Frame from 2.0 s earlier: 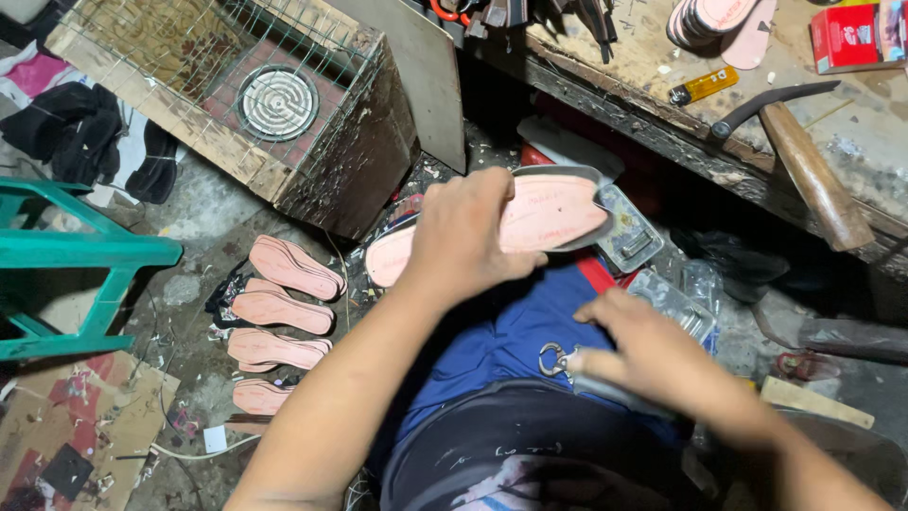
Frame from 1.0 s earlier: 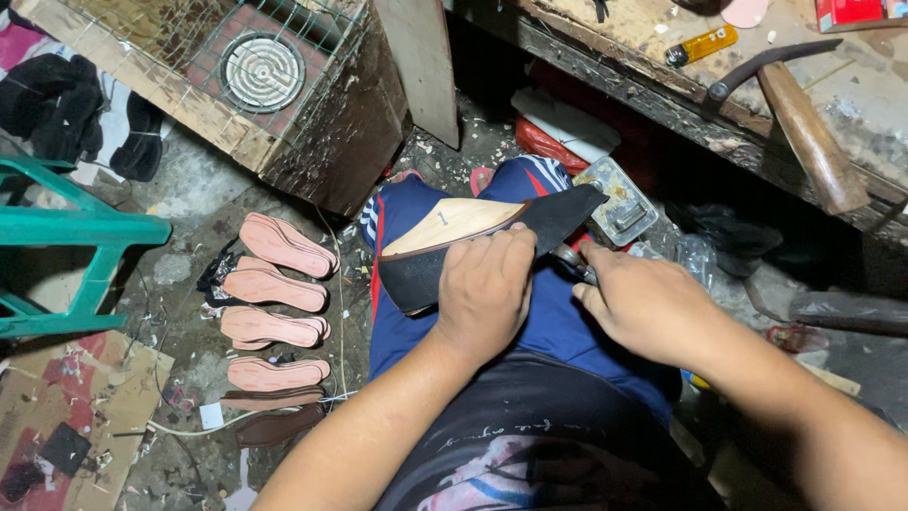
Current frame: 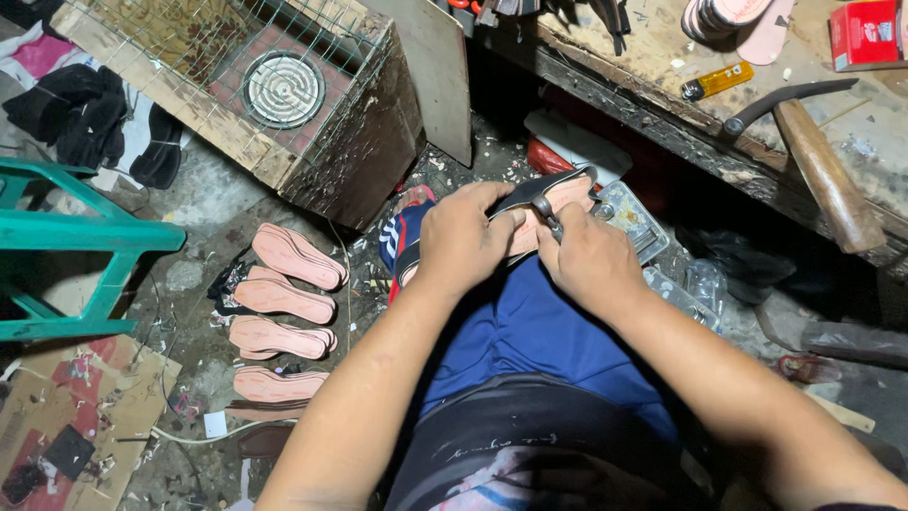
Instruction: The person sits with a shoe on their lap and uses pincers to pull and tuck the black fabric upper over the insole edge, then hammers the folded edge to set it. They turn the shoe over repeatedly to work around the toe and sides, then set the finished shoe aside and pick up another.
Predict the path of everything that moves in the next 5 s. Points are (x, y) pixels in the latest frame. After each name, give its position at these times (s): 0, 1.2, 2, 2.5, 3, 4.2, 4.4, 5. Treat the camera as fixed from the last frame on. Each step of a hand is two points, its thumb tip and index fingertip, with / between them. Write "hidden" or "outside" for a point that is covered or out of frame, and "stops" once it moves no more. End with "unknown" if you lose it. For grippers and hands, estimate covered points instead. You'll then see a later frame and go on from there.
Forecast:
black shoe with pink insole on a last: (508, 219) (499, 234) (524, 213) (526, 247) (483, 226) (457, 234) stops
metal pincers: (550, 221) (582, 242) (645, 208) (511, 269) (495, 289) (446, 283) (447, 293) (442, 293)
left hand: (518, 215)/(508, 190) (544, 242)/(521, 198) (536, 245)/(504, 169) (476, 309)/(473, 261) (428, 282)/(429, 245) (408, 284)/(405, 250) (419, 291)/(414, 257) (420, 268)/(415, 240)
right hand: (539, 235)/(568, 227) (558, 259)/(579, 218) (581, 229)/(618, 188) (505, 280)/(504, 248) (491, 319)/(493, 286) (440, 290)/(450, 272) (461, 321)/(469, 300) (456, 317)/(465, 298)

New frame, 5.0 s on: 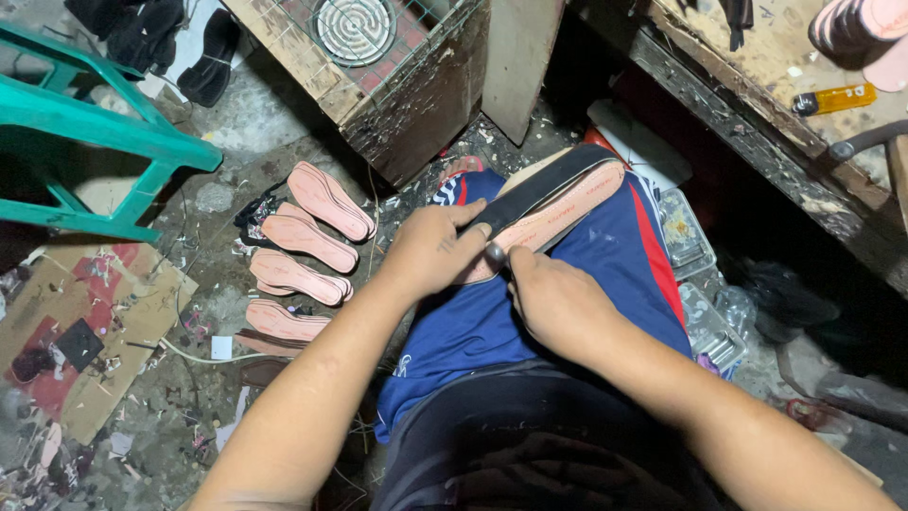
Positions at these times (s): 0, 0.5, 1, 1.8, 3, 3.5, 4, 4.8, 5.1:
black shoe with pink insole on a last: (533, 210) (536, 210) (506, 216) (492, 213) (528, 210) (560, 178) (596, 206) (591, 242) (590, 244)
metal pincers: (501, 263) (530, 260) (643, 186) (562, 282) (567, 290) (581, 264) (706, 291) (711, 296) (713, 295)
left hand: (486, 232)/(482, 203) (471, 253)/(471, 206) (430, 232)/(431, 208) (507, 241)/(509, 175) (542, 219)/(534, 165) (581, 181)/(568, 133) (659, 209)/(669, 160) (665, 284)/(697, 250) (668, 282)/(702, 251)
right hand: (511, 290)/(524, 273) (521, 278)/(524, 249) (596, 209)/(641, 184) (567, 309)/(519, 272) (582, 308)/(534, 275) (560, 261)/(554, 247) (678, 303)/(667, 269) (697, 314)/(702, 294) (700, 311)/(712, 288)

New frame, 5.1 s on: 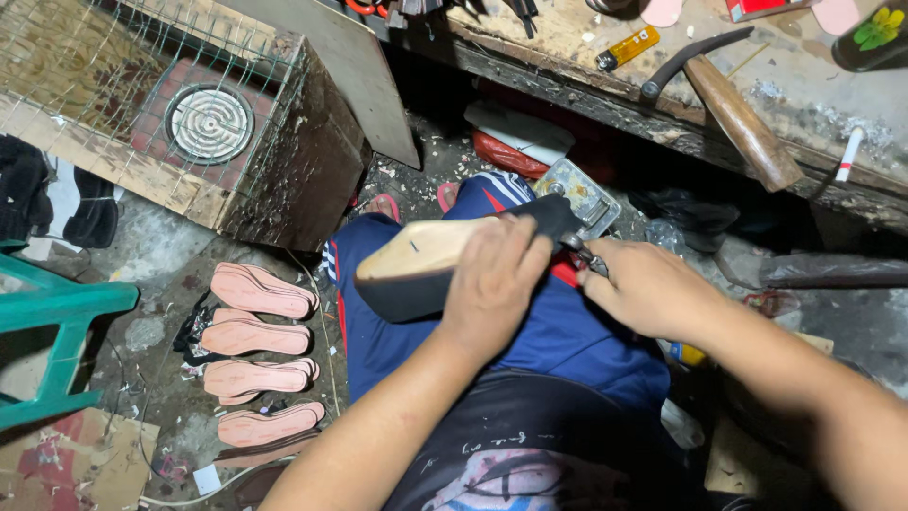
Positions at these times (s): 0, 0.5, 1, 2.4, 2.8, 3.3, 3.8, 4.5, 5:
black shoe with pink insole on a last: (454, 263) (446, 223) (439, 241) (445, 245) (446, 229) (452, 238) (447, 221) (457, 237) (455, 230)
metal pincers: (589, 258) (552, 197) (537, 221) (545, 228) (539, 219) (556, 221) (545, 208) (560, 219) (547, 221)
left hand: (534, 268)/(545, 232) (498, 221)/(506, 167) (507, 223)/(507, 186) (514, 235)/(500, 183) (502, 213)/(492, 164) (524, 224)/(505, 176) (513, 204)/(497, 164) (534, 222)/(516, 178) (528, 208)/(520, 171)
right hand: (582, 277)/(588, 251) (524, 209)/(523, 198) (531, 247)/(539, 218) (553, 253)/(565, 242) (532, 229)/(538, 215) (550, 240)/(551, 213) (533, 217)/(542, 208) (562, 239)/(575, 229) (546, 246)/(561, 220)

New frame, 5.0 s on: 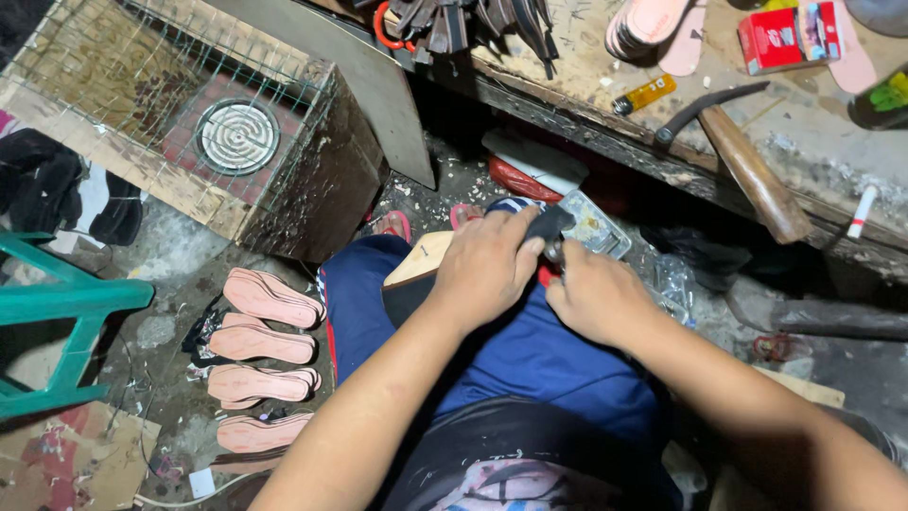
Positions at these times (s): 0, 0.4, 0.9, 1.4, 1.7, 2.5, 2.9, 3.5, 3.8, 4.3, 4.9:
metal pincers: (556, 257) (572, 255) (561, 256) (575, 255) (557, 251) (561, 246) (552, 247) (560, 250) (551, 255) (546, 264) (546, 271)
left hand: (537, 246)/(532, 210) (549, 258)/(532, 231) (535, 242)/(531, 211) (552, 254)/(535, 236) (542, 235)/(534, 213) (547, 241)/(533, 233) (540, 235)/(531, 229) (543, 250)/(531, 229) (541, 238)/(533, 217) (538, 245)/(529, 219) (537, 251)/(531, 225)
right hand: (553, 281)/(570, 258) (574, 278)/(581, 255) (548, 273)/(565, 255) (580, 278)/(592, 264) (555, 260)/(570, 243) (573, 266)/(576, 246) (565, 256)/(571, 248) (564, 270)/(577, 256) (553, 271)/(566, 258) (547, 277)/(564, 266) (546, 280)/(561, 269)

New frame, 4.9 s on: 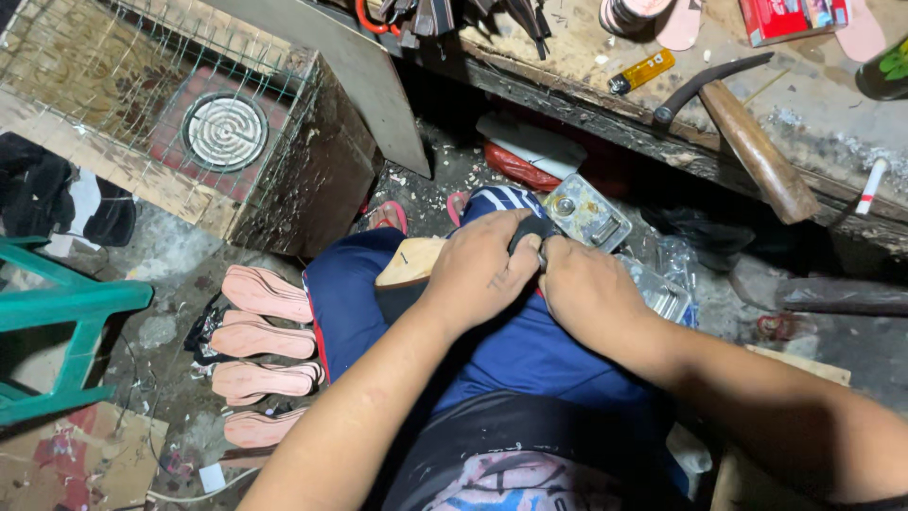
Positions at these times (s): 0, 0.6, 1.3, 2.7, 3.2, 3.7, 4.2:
black shoe with pink insole on a last: (451, 267) (452, 266) (458, 265) (430, 274) (434, 273) (430, 278) (429, 283)
metal pincers: (543, 260) (546, 260) (556, 272) (574, 359) stops
wooden-handled hammer: (749, 139) (749, 139) (749, 139) (555, 215) (482, 191) (402, 222) (431, 276)
left hand: (532, 243)/(526, 216) (534, 245)/(530, 222) (537, 249)/(532, 219) (366, 184)/(427, 183) (391, 184)/(438, 175) (386, 185)/(427, 173) (388, 191)/(423, 175)
right hand: (543, 271)/(559, 259) (545, 273)/(558, 259) (523, 316)/(533, 300) (571, 265)/(577, 239) (483, 207)/(487, 207) (474, 268)/(485, 227) (498, 293)/(513, 267)

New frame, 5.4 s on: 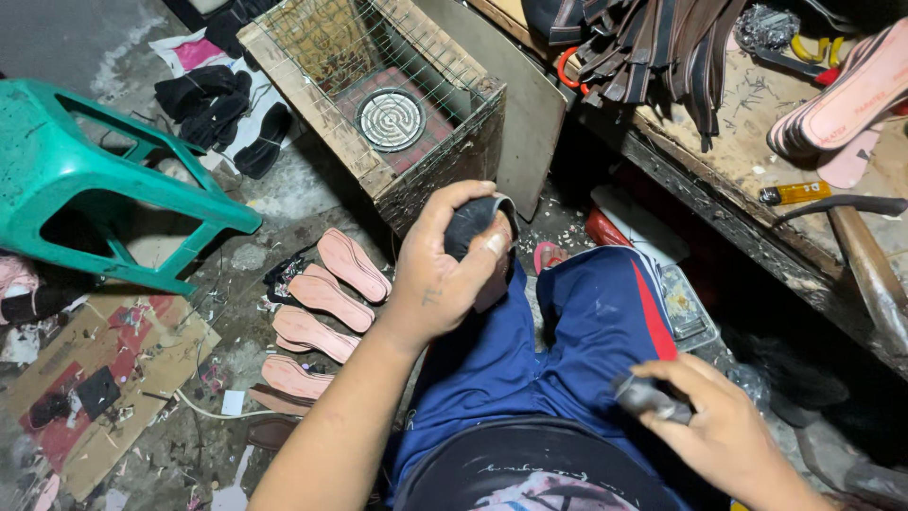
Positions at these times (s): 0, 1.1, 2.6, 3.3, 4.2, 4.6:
black shoe with pink insole on a last: (480, 241) (557, 276) (502, 249) (518, 260) (484, 265) (498, 265)
metal pincers: (653, 399) (629, 318) (540, 295) (565, 273) (536, 309) (542, 292)
left hand: (499, 240)/(492, 195) (614, 322)/(600, 252) (498, 251)/(513, 209) (531, 276)/(524, 233) (498, 262)/(504, 239) (509, 281)/(509, 244)
right hand: (642, 417)/(639, 369) (618, 342)/(633, 303) (543, 357)/(557, 272) (580, 317)/(570, 274) (515, 349)/(523, 317) (573, 320)/(571, 282)

